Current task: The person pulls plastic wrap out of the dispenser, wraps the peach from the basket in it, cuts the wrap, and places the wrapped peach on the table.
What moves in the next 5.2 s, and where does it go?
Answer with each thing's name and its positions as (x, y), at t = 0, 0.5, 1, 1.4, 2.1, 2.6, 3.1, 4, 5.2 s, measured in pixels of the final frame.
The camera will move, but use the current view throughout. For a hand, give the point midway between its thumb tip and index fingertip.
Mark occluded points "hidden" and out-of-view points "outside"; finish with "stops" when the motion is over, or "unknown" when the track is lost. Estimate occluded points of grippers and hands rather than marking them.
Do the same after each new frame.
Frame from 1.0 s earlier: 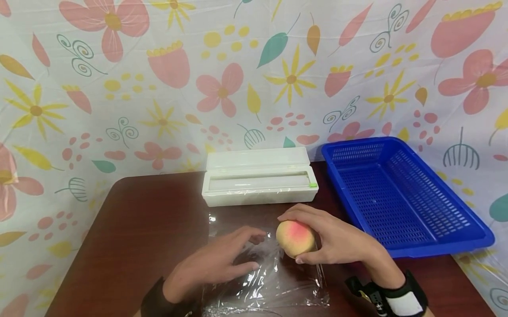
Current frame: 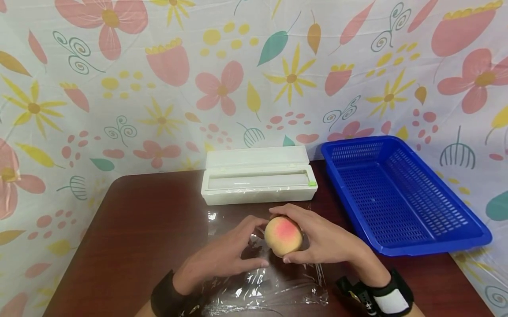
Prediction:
peach: (283, 236) (276, 238) (272, 238) (270, 235) (268, 237) (266, 236) (264, 231) stops
left hand: (276, 243) (277, 239) (277, 238) (274, 234) (271, 238) (269, 236) (268, 232) stops
right hand: (284, 236) (280, 236) (278, 237) (281, 235) (278, 237) (277, 236) (275, 231) stops

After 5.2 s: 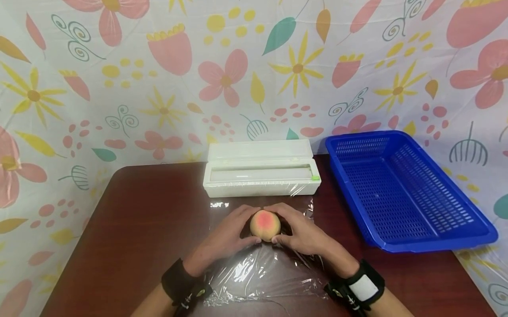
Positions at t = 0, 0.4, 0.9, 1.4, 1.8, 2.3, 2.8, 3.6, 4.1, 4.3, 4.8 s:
left hand: (268, 224) (268, 224) (268, 225) (267, 225) (265, 222) (251, 236) (238, 267) (227, 300) (223, 302) stops
right hand: (276, 225) (276, 225) (276, 225) (276, 225) (281, 225) (295, 231) (305, 266) (319, 295) (325, 297) stops

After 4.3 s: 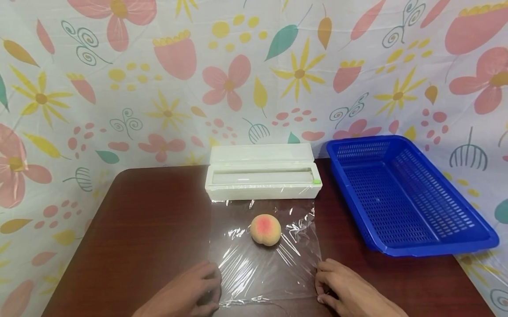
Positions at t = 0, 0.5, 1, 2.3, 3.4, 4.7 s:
clear plastic wrap sheet: (265, 253) (266, 251) (265, 248) (267, 244) (267, 237) (268, 226)
left hand: (221, 303) (220, 305) (221, 298) (232, 299) (226, 272) (227, 233)
right hand: (328, 300) (328, 300) (329, 292) (331, 272) (333, 260) (334, 230)

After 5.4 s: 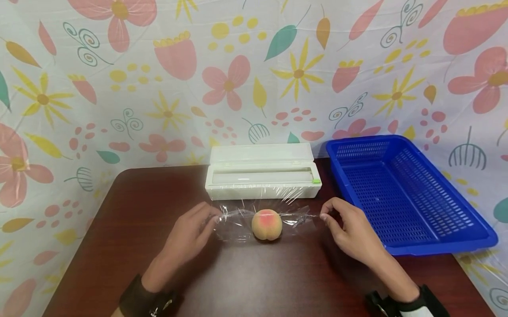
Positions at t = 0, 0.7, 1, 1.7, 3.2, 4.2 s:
peach: (267, 225) (266, 222) (266, 222) (266, 219) (265, 214) (264, 209)
clear plastic wrap sheet: (268, 222) (265, 218) (265, 217) (266, 214) (264, 208) (263, 203)
left hand: (226, 219) (224, 209) (225, 207) (228, 200) (225, 190) (224, 183)
right hand: (330, 216) (326, 206) (325, 203) (324, 195) (318, 186) (315, 182)

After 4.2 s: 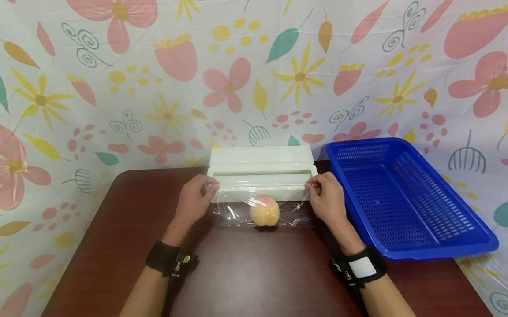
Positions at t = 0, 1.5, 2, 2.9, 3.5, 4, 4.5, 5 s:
left hand: (225, 185) (224, 182) (225, 183) (236, 191) (263, 199) (282, 210) (280, 205) unknown
right hand: (316, 185) (317, 180) (315, 181) (307, 189) (293, 193) (286, 195) (284, 197) (290, 196)

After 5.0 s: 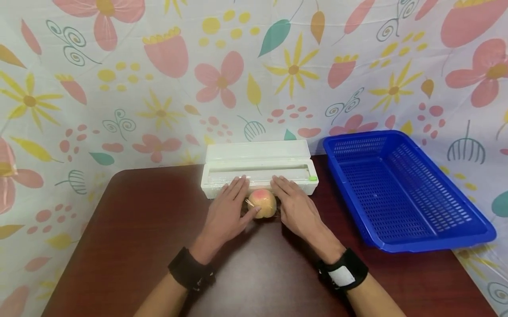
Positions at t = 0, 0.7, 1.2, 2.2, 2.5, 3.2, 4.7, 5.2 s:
right hand: (285, 192) (305, 191) (305, 191) (319, 178) (316, 179) (313, 179) (313, 184) (312, 173)

